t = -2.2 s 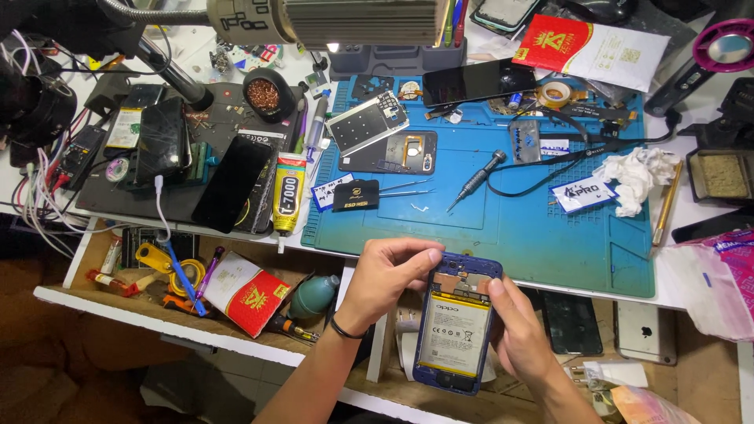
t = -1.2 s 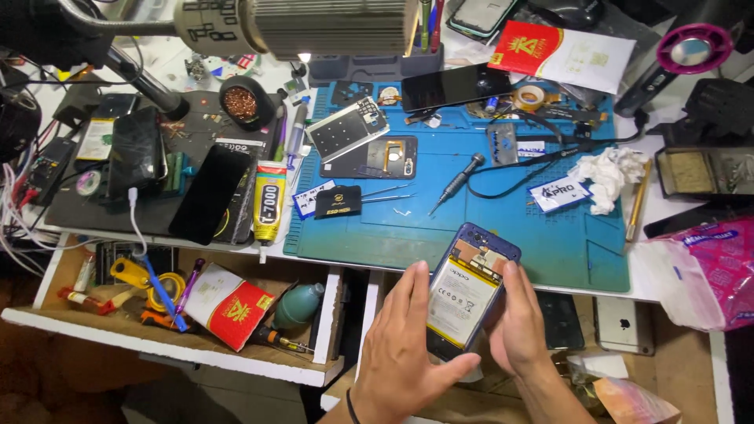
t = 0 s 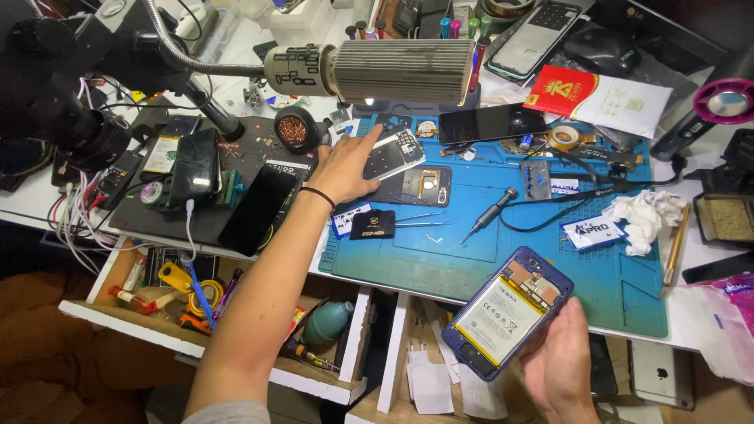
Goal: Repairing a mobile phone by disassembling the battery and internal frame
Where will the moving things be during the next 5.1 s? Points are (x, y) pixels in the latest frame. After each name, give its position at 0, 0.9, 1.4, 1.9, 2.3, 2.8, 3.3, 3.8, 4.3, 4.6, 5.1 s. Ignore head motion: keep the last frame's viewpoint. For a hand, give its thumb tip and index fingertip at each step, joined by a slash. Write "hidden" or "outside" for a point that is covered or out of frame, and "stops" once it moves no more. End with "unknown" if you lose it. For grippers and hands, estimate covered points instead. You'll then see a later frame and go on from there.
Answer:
opened Oppo phone body with battery: (508, 313) (507, 314) (508, 307) (534, 304) (533, 302) (531, 303) (532, 300) (516, 307) (519, 308) (516, 311) (512, 311)
blue plastic phone frame: (508, 313) (507, 314) (507, 307) (533, 301) (532, 299) (531, 300) (534, 296) (515, 306) (518, 308) (515, 311) (511, 311)
metal shield plate with dotted black panel: (386, 157) (384, 152) (417, 187) (534, 309) (536, 305) (536, 305) (506, 308) (435, 263) (424, 262) (447, 284) (459, 276)
left hand: (377, 183)/(380, 126) (376, 181)/(382, 124) (416, 225)/(390, 142) (528, 341)/(505, 268) (535, 336)/(500, 262) (532, 338)/(493, 262) (500, 337)/(448, 258) (419, 273)/(418, 235) (421, 292)/(401, 224) (436, 310)/(443, 251) (444, 300)/(452, 248)
right hand: (576, 297)/(534, 271) (576, 297)/(532, 274) (588, 301)/(535, 272) (594, 311)/(529, 274) (599, 314)/(541, 274) (602, 313)/(536, 280) (602, 312)/(543, 281) (604, 311)/(547, 271) (611, 314)/(550, 273) (608, 315)/(546, 275) (604, 315)/(544, 275)

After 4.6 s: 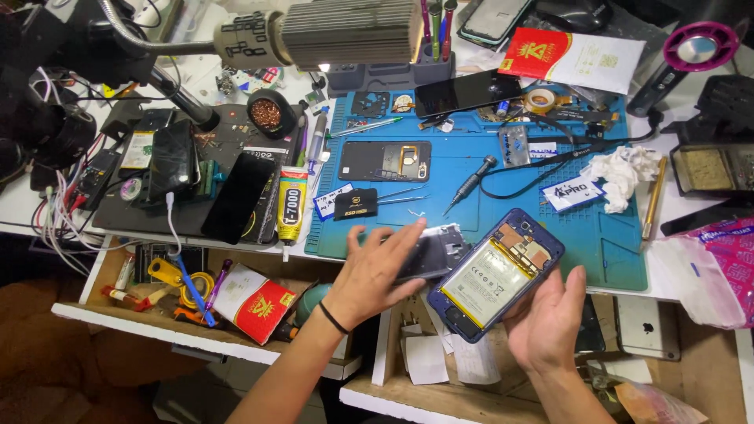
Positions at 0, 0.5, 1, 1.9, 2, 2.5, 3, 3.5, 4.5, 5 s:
opened Oppo phone body with battery: (496, 274) (492, 275) (497, 267) (490, 266) (487, 266) (495, 272) (523, 257) (552, 251) (532, 255) (502, 266)
blue plastic phone frame: (496, 274) (493, 275) (495, 268) (487, 266) (486, 265) (370, 219) (365, 221) (361, 215) stops
metal shield plate with dotted black panel: (426, 253) (438, 245) (433, 244) (433, 244) (433, 244) (433, 244) (433, 244) (443, 243) (428, 214) (511, 263)
left hand: (420, 281)/(421, 221) (427, 271)/(430, 218) (488, 329)/(462, 245) (475, 311)/(446, 229) (473, 311)/(444, 227) (364, 257)/(337, 199) (344, 255)/(353, 197) (431, 272)/(450, 210) (438, 260)/(417, 184) (507, 299)/(479, 228)
right hand: (582, 269)/(525, 238) (578, 269)/(523, 237) (574, 267)/(522, 236) (508, 277)/(520, 236) (508, 276)/(519, 238) (518, 275)/(526, 240) (544, 269)/(561, 234) (569, 267)/(594, 235) (548, 268)/(569, 233) (553, 276)/(509, 241)

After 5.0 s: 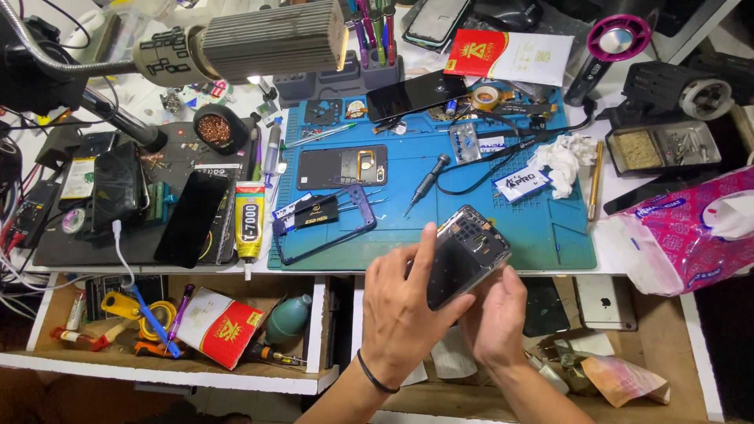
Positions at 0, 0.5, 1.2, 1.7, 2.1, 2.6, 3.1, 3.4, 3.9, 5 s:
left hand: (466, 294)/(430, 227) (465, 287)/(420, 227) (462, 296)/(403, 242) (459, 300)/(398, 250) (461, 299)/(398, 249) (462, 299)/(400, 249) (462, 298)/(401, 250) (462, 298)/(402, 251) (462, 299)/(400, 255) (465, 300)/(398, 264)
right hand: (507, 266)/(465, 237) (492, 270)/(477, 233) (494, 269)/(471, 238) (493, 271)/(472, 235) (492, 272)/(469, 236) (491, 272)/(472, 234) (489, 273)/(469, 235) (480, 277)/(467, 240) (471, 280)/(465, 241) (464, 273)/(468, 239)

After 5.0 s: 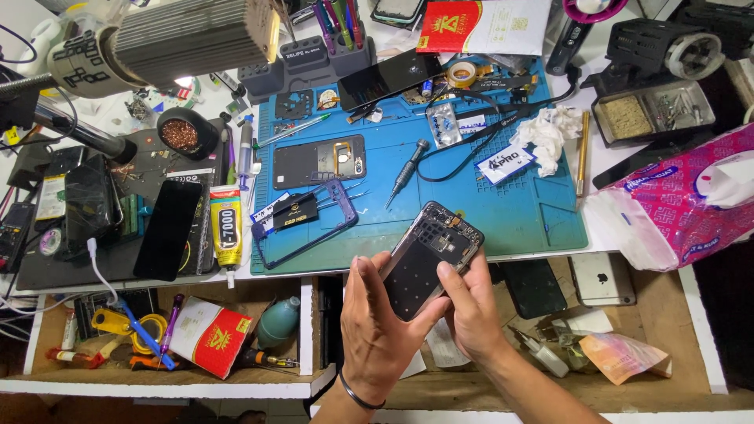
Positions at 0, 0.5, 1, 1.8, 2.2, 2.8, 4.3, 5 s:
opened Oppo phone body with battery: (426, 264) (430, 263) (429, 264) (419, 276) (401, 297) (399, 303) stops
metal shield plate with dotted black panel: (422, 269) (426, 266) (425, 270) (415, 282) (396, 305) (396, 311) stops
left hand: (446, 294)/(361, 268) (393, 294)/(300, 246) (378, 282)/(385, 262) (376, 295)/(381, 255) (378, 260)/(392, 241) (380, 260)/(390, 249) (388, 263)/(394, 252) (394, 263)/(395, 256)
right hand: (444, 266)/(448, 228) (450, 261)/(456, 225) (449, 261)/(457, 223) (437, 273)/(444, 234) (422, 294)/(425, 254) (421, 296)/(419, 258) stops

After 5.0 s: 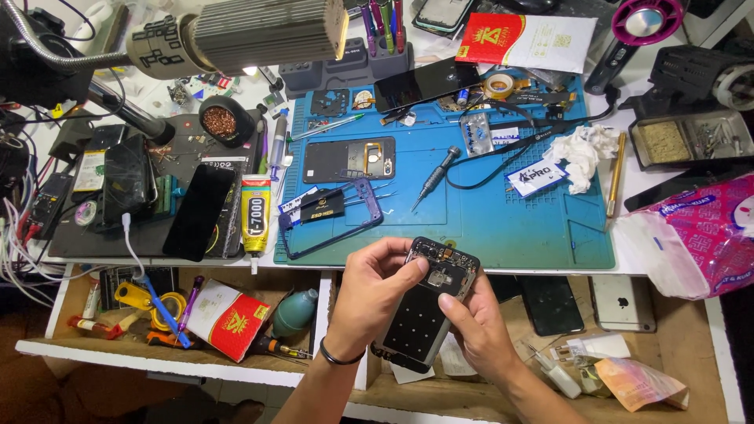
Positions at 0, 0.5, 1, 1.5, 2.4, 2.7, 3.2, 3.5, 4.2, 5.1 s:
opened Oppo phone body with battery: (426, 304) (426, 304) (433, 294) (439, 294) (440, 292) (438, 274) (438, 280) stops
metal shield plate with dotted black panel: (422, 311) (422, 311) (428, 301) (436, 299) (437, 295) (436, 278) (434, 287) stops
left hand: (425, 260)/(426, 254) (427, 262)/(427, 255) (430, 262)/(430, 239) (417, 296)/(421, 274) (417, 292)/(419, 273) (419, 272)/(421, 255) (411, 288)/(411, 269) (407, 287)/(408, 269) (386, 268)/(386, 244) (374, 244)/(377, 228)
right hand: (444, 297)/(443, 259) (451, 287)/(441, 256) (460, 277)/(452, 247) (466, 276)/(459, 249) (467, 268)/(467, 240) (447, 289)/(485, 225) (437, 308)/(437, 268) (435, 308)/(423, 278) (431, 300)/(424, 266) (431, 301)/(421, 270)

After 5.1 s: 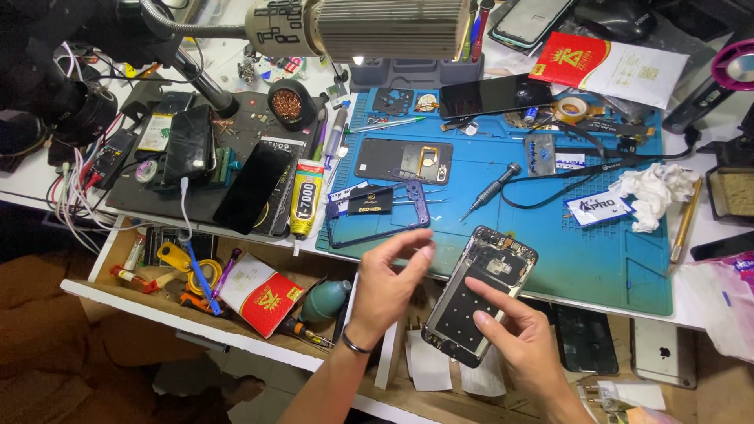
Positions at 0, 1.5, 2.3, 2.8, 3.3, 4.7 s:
opened Oppo phone body with battery: (479, 296) (498, 281) (490, 283) (487, 282) (493, 284) (495, 288)
blue plastic phone frame: (378, 213) (465, 273) (485, 292) (486, 280) (459, 264) (497, 286)
metal shield plate with dotted black panel: (476, 300) (488, 286) (480, 293) (481, 287) (485, 291) (490, 291)
left hand: (429, 251)/(433, 235) (467, 318)/(465, 330) (477, 348)/(420, 263) (476, 336)/(404, 260) (462, 324)/(385, 247) (495, 335)/(435, 266)
right hand: (476, 317)/(467, 284) (522, 301)/(490, 279) (524, 294)/(490, 268) (510, 305)/(489, 269) (501, 303)/(488, 282) (538, 311)/(581, 258)

